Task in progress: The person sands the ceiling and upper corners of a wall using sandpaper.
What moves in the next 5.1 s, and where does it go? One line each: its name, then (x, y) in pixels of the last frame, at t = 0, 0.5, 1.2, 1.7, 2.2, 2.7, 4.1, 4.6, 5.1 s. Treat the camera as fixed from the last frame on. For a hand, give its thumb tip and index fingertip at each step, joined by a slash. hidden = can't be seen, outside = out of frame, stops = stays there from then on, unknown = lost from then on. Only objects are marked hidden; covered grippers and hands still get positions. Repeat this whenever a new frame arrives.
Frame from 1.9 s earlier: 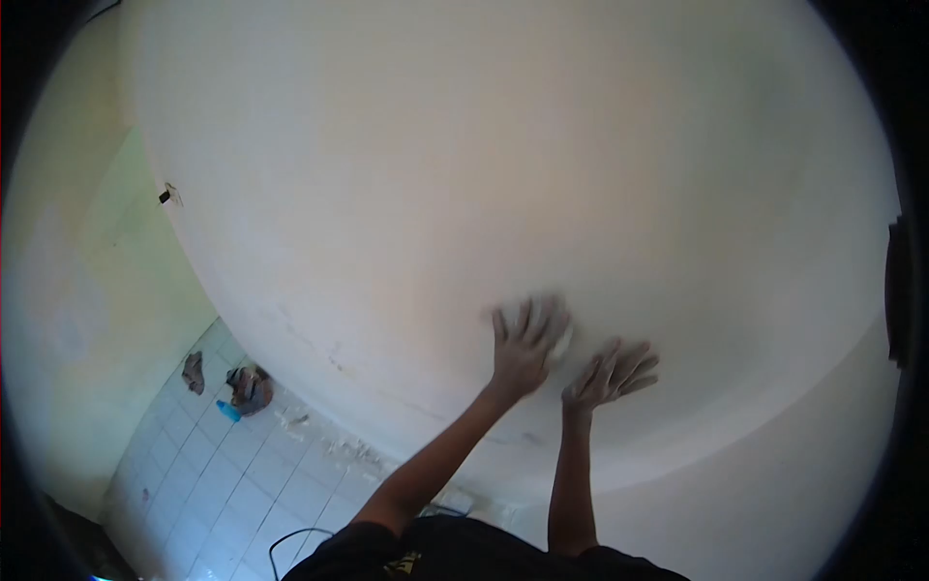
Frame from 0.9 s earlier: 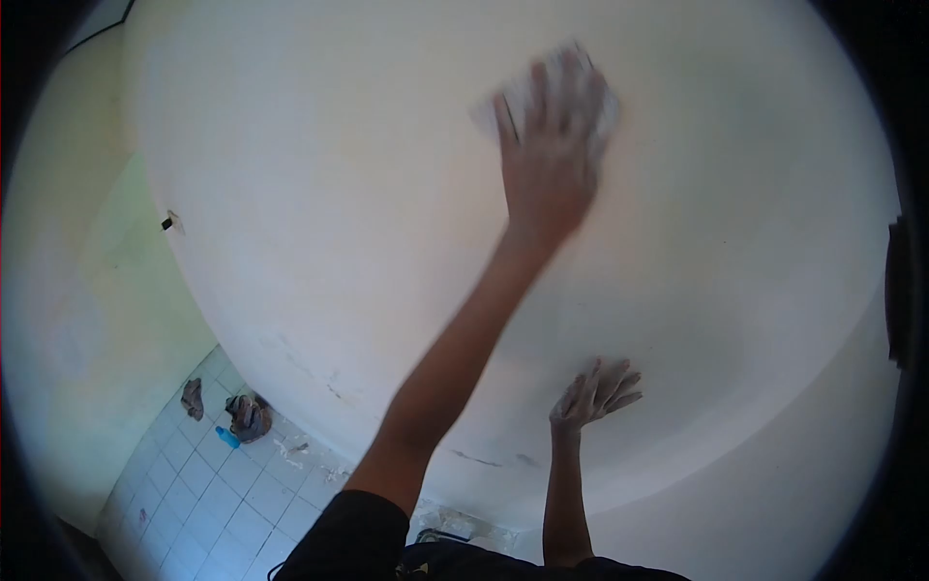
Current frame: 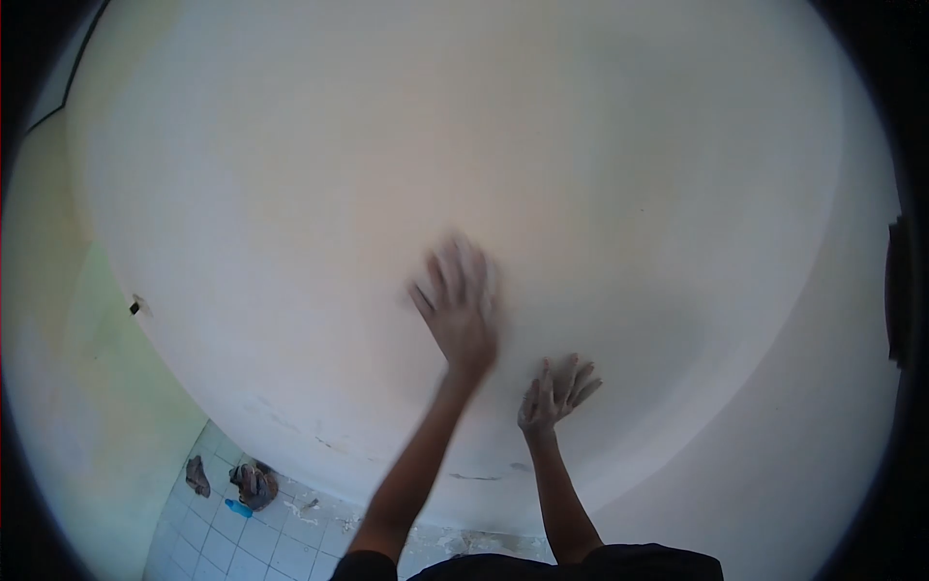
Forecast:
dusty gray sandpaper sheet: (456, 277) (476, 351) (491, 278) (545, 335) (576, 308) (607, 230) (589, 390) (614, 274) (604, 255)
left hand: (486, 287)/(472, 248) (502, 363)/(501, 334) (504, 300)/(522, 270) (546, 351)/(568, 332) (585, 329)/(607, 311) (618, 257)/(643, 233) (590, 402)/(614, 389) (620, 293)/(644, 273) (607, 274)/(636, 251)
right hand: (537, 383)/(548, 359) (539, 385)/(545, 366) (543, 382)/(555, 364) (556, 387)/(572, 372) (565, 382)/(581, 364) (572, 384)/(590, 366) (641, 401)/(636, 394) (631, 404)/(626, 400) (628, 407)/(621, 401)

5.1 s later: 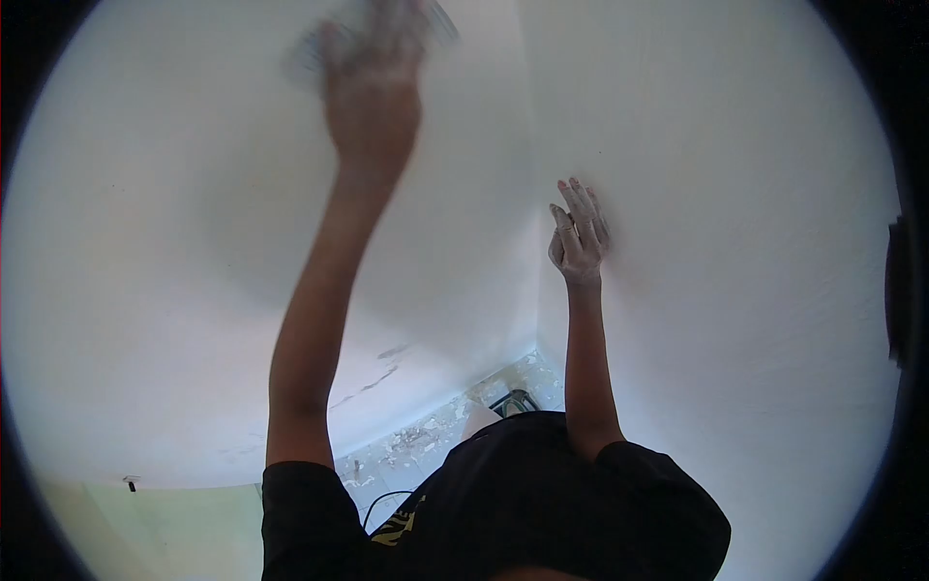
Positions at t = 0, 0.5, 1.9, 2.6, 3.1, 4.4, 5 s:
dusty gray sandpaper sheet: (372, 38) (457, 121) (503, 262) (536, 229) (567, 194) (446, 247) (457, 108)
left hand: (401, 59)/outside (463, 140)/(487, 100) (493, 256)/(499, 250) (501, 231)/(482, 188) (484, 183)/(499, 141) (387, 318)/(382, 298) (388, 314)/(372, 285)
right hand: (569, 211)/(555, 209) (564, 209)/(558, 214) (570, 215)/(561, 207) (547, 216)/(532, 215) (575, 188)/(574, 179) (422, 264)/(409, 242) (432, 121)/(447, 61)

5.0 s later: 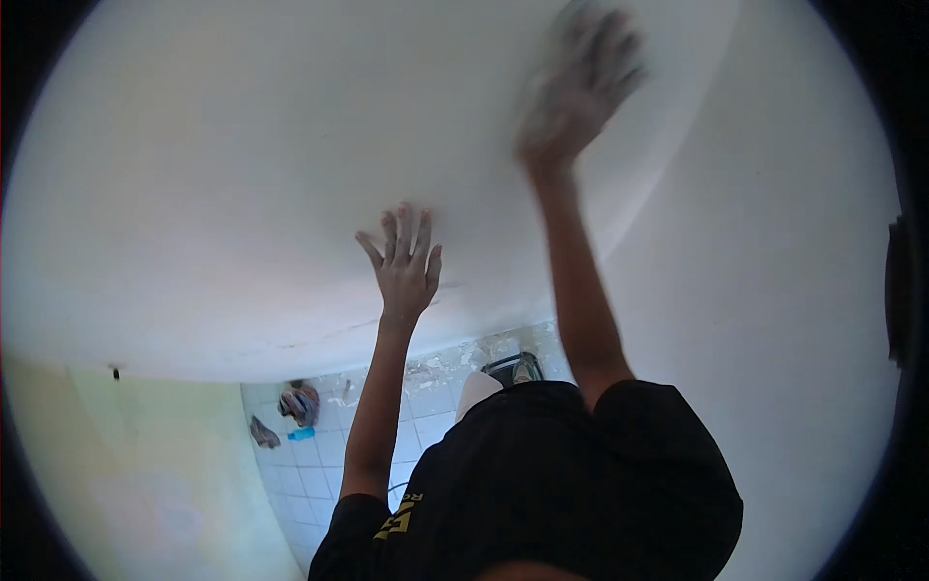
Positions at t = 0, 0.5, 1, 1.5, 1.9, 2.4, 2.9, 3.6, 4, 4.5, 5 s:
dusty gray sandpaper sheet: (578, 61) outside (616, 178) (593, 246) (567, 127) (377, 170) (432, 274) (514, 143) (525, 124) (530, 122) (568, 83)
left hand: (438, 245)/(430, 212) (425, 238)/(433, 194) (452, 255)/(472, 216) (423, 279)/(426, 253) (395, 276)/(376, 250) (378, 292)/(348, 275) (402, 318)/(378, 292) (432, 281)/(424, 244) (426, 248)/(415, 213) (463, 275)/(478, 245) (424, 244)/(421, 210)
right hand: (549, 66)/(579, 13) outside (614, 169)/(648, 157) (587, 236)/(629, 221) (547, 116)/(603, 80) (358, 198)/(357, 143) (435, 288)/(410, 279) (495, 176)/(488, 119) (485, 142)/(497, 91) (480, 147)/(491, 102) (503, 115)/(521, 59)

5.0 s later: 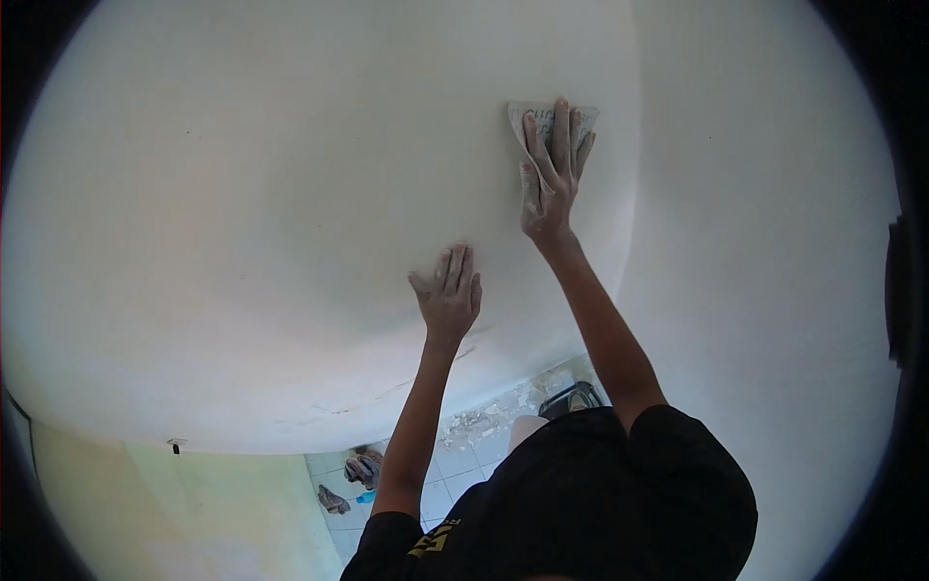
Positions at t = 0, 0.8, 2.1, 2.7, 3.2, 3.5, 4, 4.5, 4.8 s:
dusty gray sandpaper sheet: (550, 132) (526, 222) (533, 252) (616, 177) (611, 179) (613, 176) (614, 174) (612, 164) outside
left hand: (475, 277)/(468, 249) (482, 279)/(467, 252) (490, 265)/(482, 233) (525, 256)/(531, 221) (495, 161)/(498, 119) (492, 133)/(497, 91) (531, 77)/(539, 24) (505, 53)/outside (449, 75)/(446, 17)
right hand: (515, 165)/(517, 125) (495, 234)/(499, 205) (523, 281)/(503, 262) (607, 200)/(611, 170) (596, 200)/(602, 169) (596, 197)/(605, 165) (598, 196)/(607, 163) (597, 189)/(603, 150) (551, 19)/outside

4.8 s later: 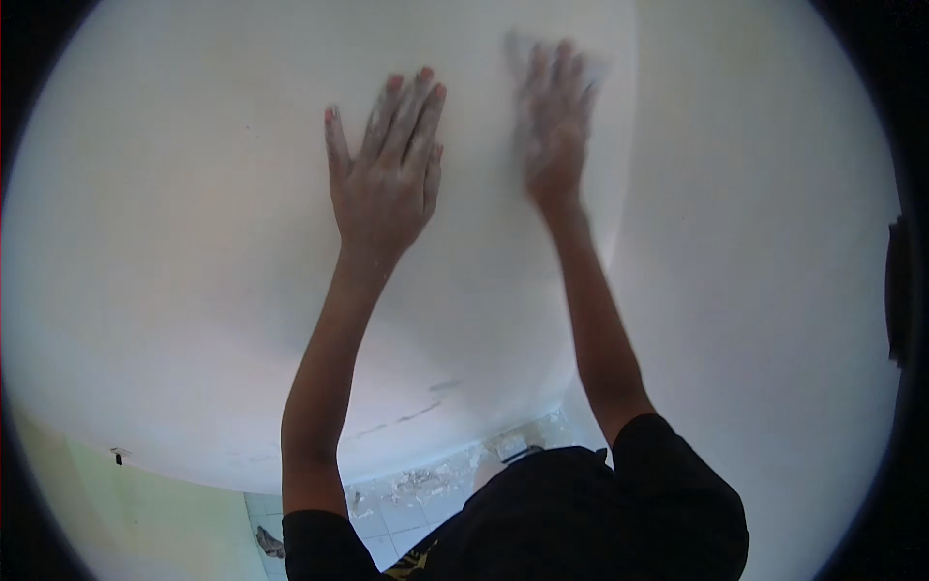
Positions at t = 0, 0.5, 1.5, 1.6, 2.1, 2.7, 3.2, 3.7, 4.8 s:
dusty gray sandpaper sheet: (555, 81) (462, 78) (450, 251) (470, 196) (556, 199) (581, 229) (582, 247) (592, 242) (585, 54)
left hand: (435, 143)/(441, 90) (398, 205)/(386, 125) (404, 224)/(375, 150) (414, 227)/(392, 156) (451, 167)/(440, 103) (484, 162)/(483, 105) (580, 61)/(594, 14) (523, 136)/(536, 81) (514, 190)/(504, 145)
right hand: (532, 99)/(540, 50) (438, 110)/(439, 47) (434, 255)/(432, 213) (463, 224)/(449, 179) (541, 206)/(541, 170) (573, 256)/(571, 222) (581, 278)/(574, 242) (575, 276)/(580, 240) (578, 94)/(569, 38)

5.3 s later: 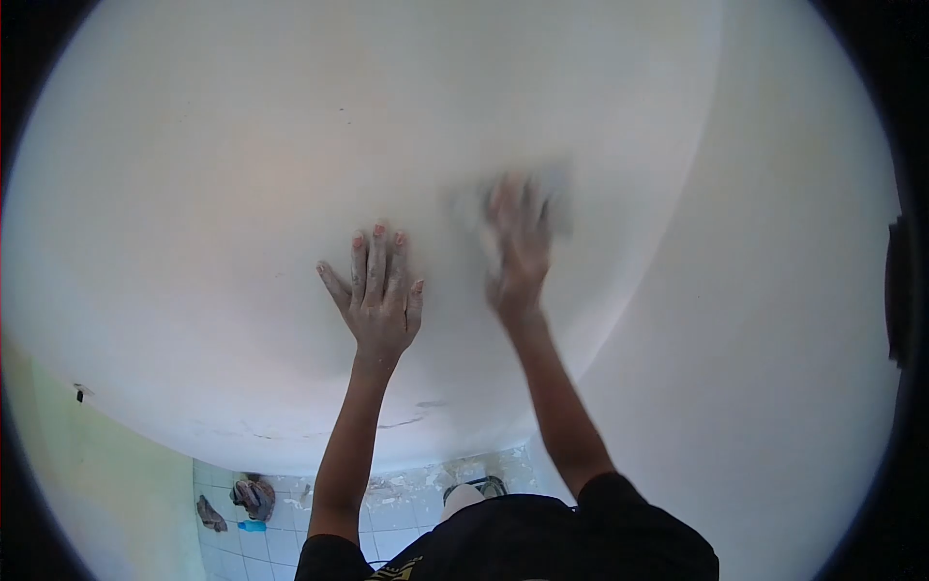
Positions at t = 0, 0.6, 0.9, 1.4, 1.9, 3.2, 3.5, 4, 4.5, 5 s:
dusty gray sandpaper sheet: (512, 203) (458, 338) (449, 322) (475, 331) (373, 224) (274, 170) (329, 21) (262, 96) (258, 182) (316, 185)
left hand: (414, 276)/(395, 233) (355, 281)/(345, 238) (300, 216)/(293, 159) (290, 217)/(284, 155) unknown
right hand: (488, 233)/(494, 192) (443, 369)/(439, 340) (436, 346)/(458, 298) (452, 345)/(486, 313) (357, 234)/(367, 181) (261, 204)/(263, 147) (318, 53)/outside (252, 132)/(244, 78) (245, 214)/(238, 159) (298, 214)/(297, 157)

